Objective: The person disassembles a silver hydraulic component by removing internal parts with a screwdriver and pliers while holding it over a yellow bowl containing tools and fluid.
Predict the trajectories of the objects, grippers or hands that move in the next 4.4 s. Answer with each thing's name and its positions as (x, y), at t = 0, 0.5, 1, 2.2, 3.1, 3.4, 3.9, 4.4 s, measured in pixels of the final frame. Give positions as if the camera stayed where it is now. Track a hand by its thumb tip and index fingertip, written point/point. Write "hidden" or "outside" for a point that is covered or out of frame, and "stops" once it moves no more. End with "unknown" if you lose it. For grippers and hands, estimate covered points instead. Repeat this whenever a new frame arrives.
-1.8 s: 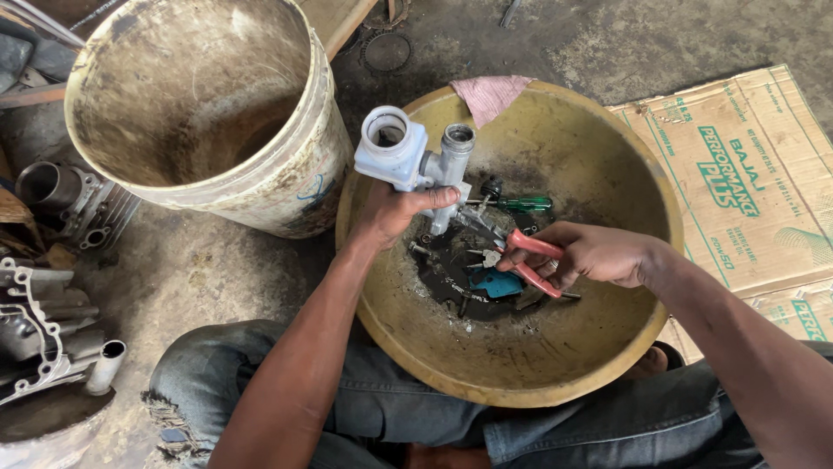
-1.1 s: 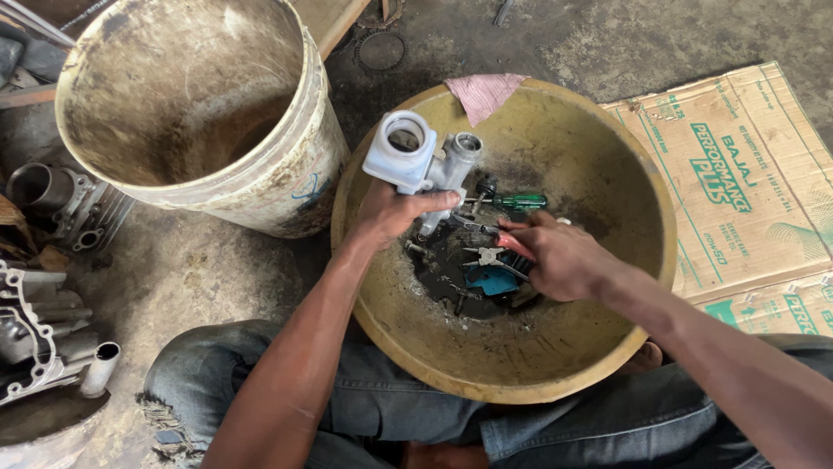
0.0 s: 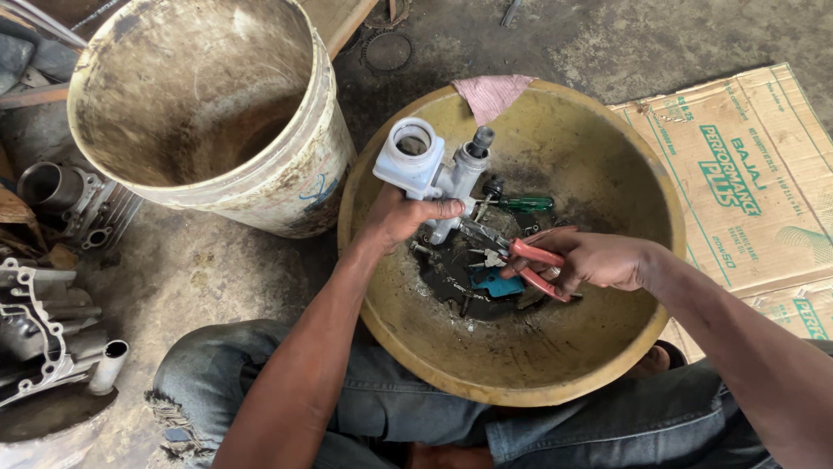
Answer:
silver master cylinder with plastic reservoir: (432, 173) (431, 175) (432, 171) (440, 188) (443, 187) (443, 188) (445, 188) (433, 185)
dark piston with spring: (482, 141) (479, 143) (476, 134) (465, 139) (468, 140) (467, 139) (471, 141) (451, 126)
left hand: (461, 212)/(449, 185) (460, 215)/(448, 188) (456, 207)/(443, 177) (471, 207)/(462, 198) (472, 210)/(463, 207) (472, 208)/(460, 202) (474, 212)/(464, 208) (458, 199)/(465, 187)
right hand: (558, 301)/(504, 260) (557, 298)/(507, 259) (554, 263)/(512, 244) (485, 232)/(484, 227) (486, 235)/(486, 218) (493, 228)/(491, 212) (487, 234)/(485, 214) (520, 212)/(514, 191)

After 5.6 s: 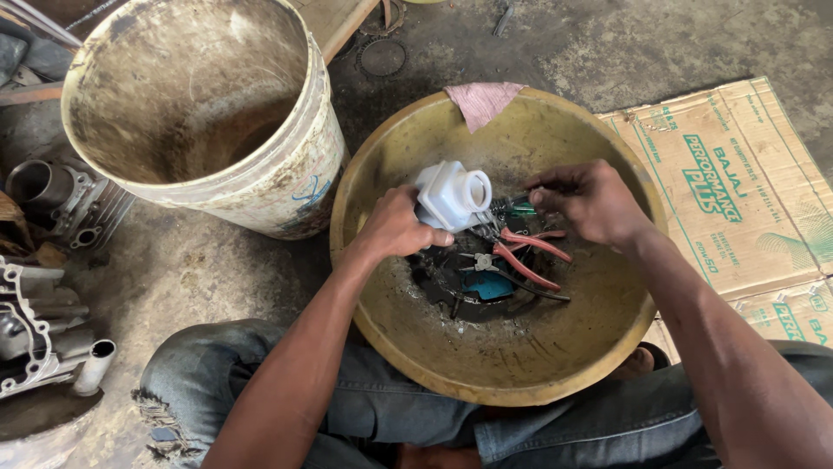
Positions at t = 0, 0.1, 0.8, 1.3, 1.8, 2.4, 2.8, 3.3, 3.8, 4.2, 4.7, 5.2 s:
silver master cylinder with plastic reservoir: (453, 199) (449, 196) (446, 208) (444, 199) (473, 236) (470, 191) (475, 188) (486, 189) (482, 201) (481, 210) (522, 173) (547, 166)
red-handled pliers: (515, 248) (515, 248) (515, 248) (515, 248) (515, 248) (515, 248) (515, 248) (515, 248) (515, 248) (515, 248) (515, 248) (535, 248)
dark piston with spring: (515, 198) (512, 193) (543, 189) (532, 190) hidden hidden hidden hidden hidden hidden hidden hidden
left hand: (447, 244)/(433, 205) (450, 241)/(442, 202) (436, 194)/(454, 165) (448, 219)/(444, 187) (429, 238)/(452, 223) (441, 191)/(430, 150) (476, 199)/(455, 161) (456, 190)/(442, 149) (446, 184)/(434, 168) (435, 176)/(428, 174) (473, 245)/(468, 225) (516, 269)/(504, 217)
right hand: (535, 201)/(528, 189) (539, 192)/(532, 183) (554, 182)/(558, 172) (539, 195)/(540, 172) (478, 224)/(477, 205) (492, 217)/(488, 183) (490, 228)/(502, 169) (510, 221)/(506, 191) (505, 227)/(508, 187) (506, 233)/(510, 198) (536, 202)/(529, 184) (555, 204)/(551, 173)

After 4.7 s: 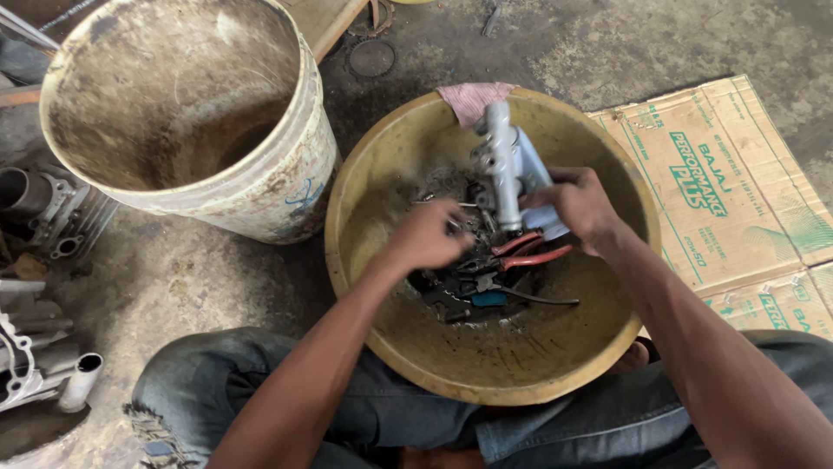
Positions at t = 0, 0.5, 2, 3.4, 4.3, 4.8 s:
silver master cylinder with plastic reservoir: (515, 172) (541, 165) (545, 156) (495, 225) stops
red-handled pliers: (518, 251) (533, 245) (439, 219) (438, 208) (425, 201) (442, 205)
left hand: (469, 245)/(463, 224) (511, 268)/(498, 217) (438, 199)/(441, 192) (437, 207)/(423, 176) (423, 193)/(429, 174) (440, 198)/(408, 166)
right hand: (530, 200)/(522, 183) (550, 202)/(545, 172) (558, 197)/(540, 165) (502, 208)/(490, 192) (495, 213)/(490, 201) (501, 210)/(490, 199)

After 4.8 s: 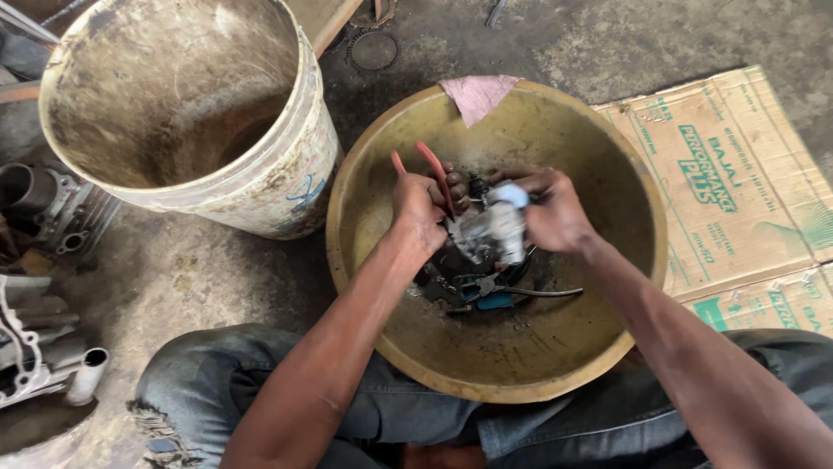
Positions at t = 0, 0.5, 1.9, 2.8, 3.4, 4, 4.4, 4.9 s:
silver master cylinder with plastic reservoir: (497, 224) (532, 209) (572, 169) (555, 181) (553, 186) (498, 205) (476, 209) (475, 214)
red-handled pliers: (439, 202) (437, 207) (420, 201) (453, 294) stops
long T-handle socket wrench: hidden hidden hidden hidden hidden (787, 189) (787, 189) (771, 182)
left hand: (439, 194)/(407, 161) (437, 198)/(444, 175) (423, 191)/(422, 179) (444, 277)/(454, 272) (479, 213)/(480, 213) (483, 208)/(468, 204) (455, 201)/(454, 208) (454, 208)/(449, 213)
right hand: (501, 205)/(490, 195) (513, 202)/(503, 190) (562, 155)/(554, 154) (571, 201)/(558, 186) (574, 199)/(557, 190) (518, 222)/(515, 187) (589, 135)/(597, 137) (683, 205)/(705, 206)

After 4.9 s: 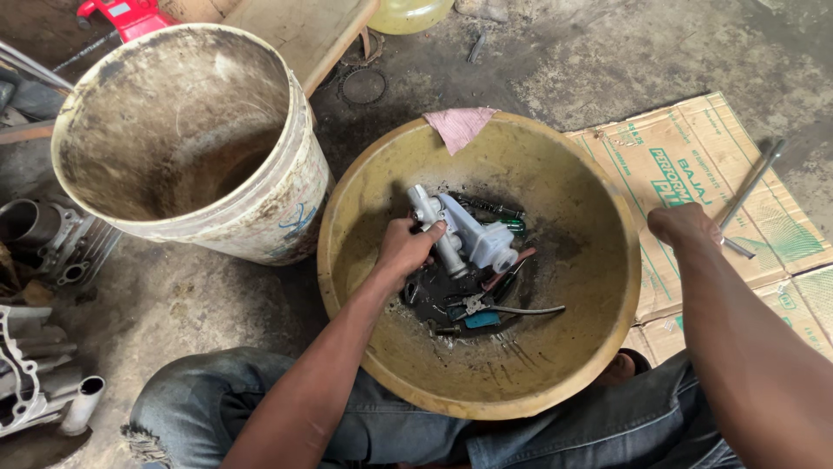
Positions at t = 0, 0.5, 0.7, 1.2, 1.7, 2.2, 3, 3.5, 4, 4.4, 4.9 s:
silver master cylinder with plastic reservoir: (462, 234) (467, 234) (466, 234) (469, 227) (473, 234) (440, 235) (446, 253) (475, 246) (495, 248) (449, 231) (472, 226)
long T-handle socket wrench: (742, 199) (726, 200) (700, 203) (718, 150) (519, 125) (524, 148) (492, 167) (493, 164) (498, 161) stops
left hand: (442, 230)/(438, 234) (443, 230)/(416, 225) (438, 230)/(428, 238) (465, 254)/(473, 266) (464, 279)/(435, 224) (450, 240)/(458, 257) (440, 265)/(434, 273) (469, 248)/(456, 235) (497, 273)/(469, 232) (468, 249)/(448, 246) (446, 240)/(455, 206)
right hand: (663, 223)/(684, 224) (670, 229)/(699, 228) (661, 234)/(696, 232) (706, 158)/(696, 172) (532, 172)/(526, 176) (510, 185)/(511, 188) (485, 207)/(488, 206) (488, 207)/(490, 204) (492, 203)/(492, 198) (488, 207)/(490, 202) (493, 203)/(497, 196)

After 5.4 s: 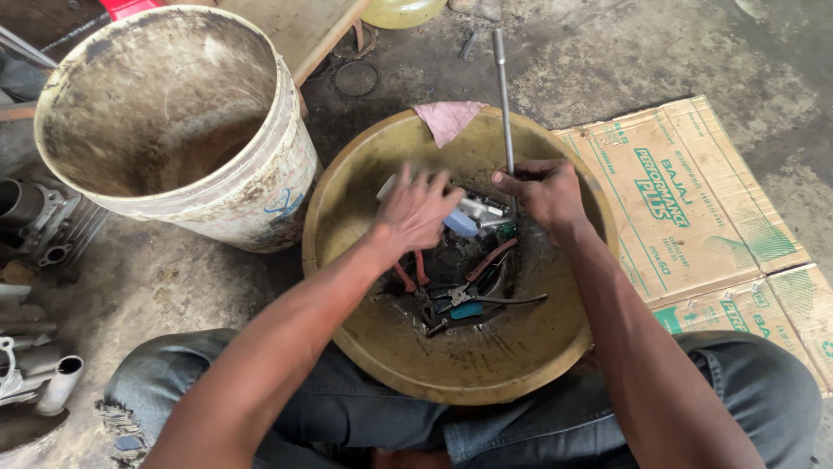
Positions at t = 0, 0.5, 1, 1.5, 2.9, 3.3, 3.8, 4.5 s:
silver master cylinder with plastic reservoir: (458, 215) (437, 241) (433, 249) (418, 231) (418, 231) (418, 231) (429, 218) (440, 215)
red-handled pliers: (416, 283) (416, 283) (416, 283) (416, 283) (470, 264) (525, 252) (520, 276) (522, 275)
long T-handle socket wrench: (508, 137) (488, 144) (407, 188) (427, 201) (425, 194) (431, 209) (418, 213) (428, 218)
left hand: (425, 215)/(446, 192) (440, 262)/(442, 218) (434, 235)/(434, 231) (436, 231)/(430, 194) (419, 204)/(400, 217) (424, 214)/(409, 229) (413, 216)/(395, 235) (424, 218)/(403, 242)
right hand: (495, 181)/(502, 174) (482, 190)/(493, 185) (436, 217)/(429, 206) (441, 222)/(431, 193) (497, 223)/(491, 198) (510, 185)/(508, 195) (472, 241)/(493, 201) (472, 240)/(493, 203)

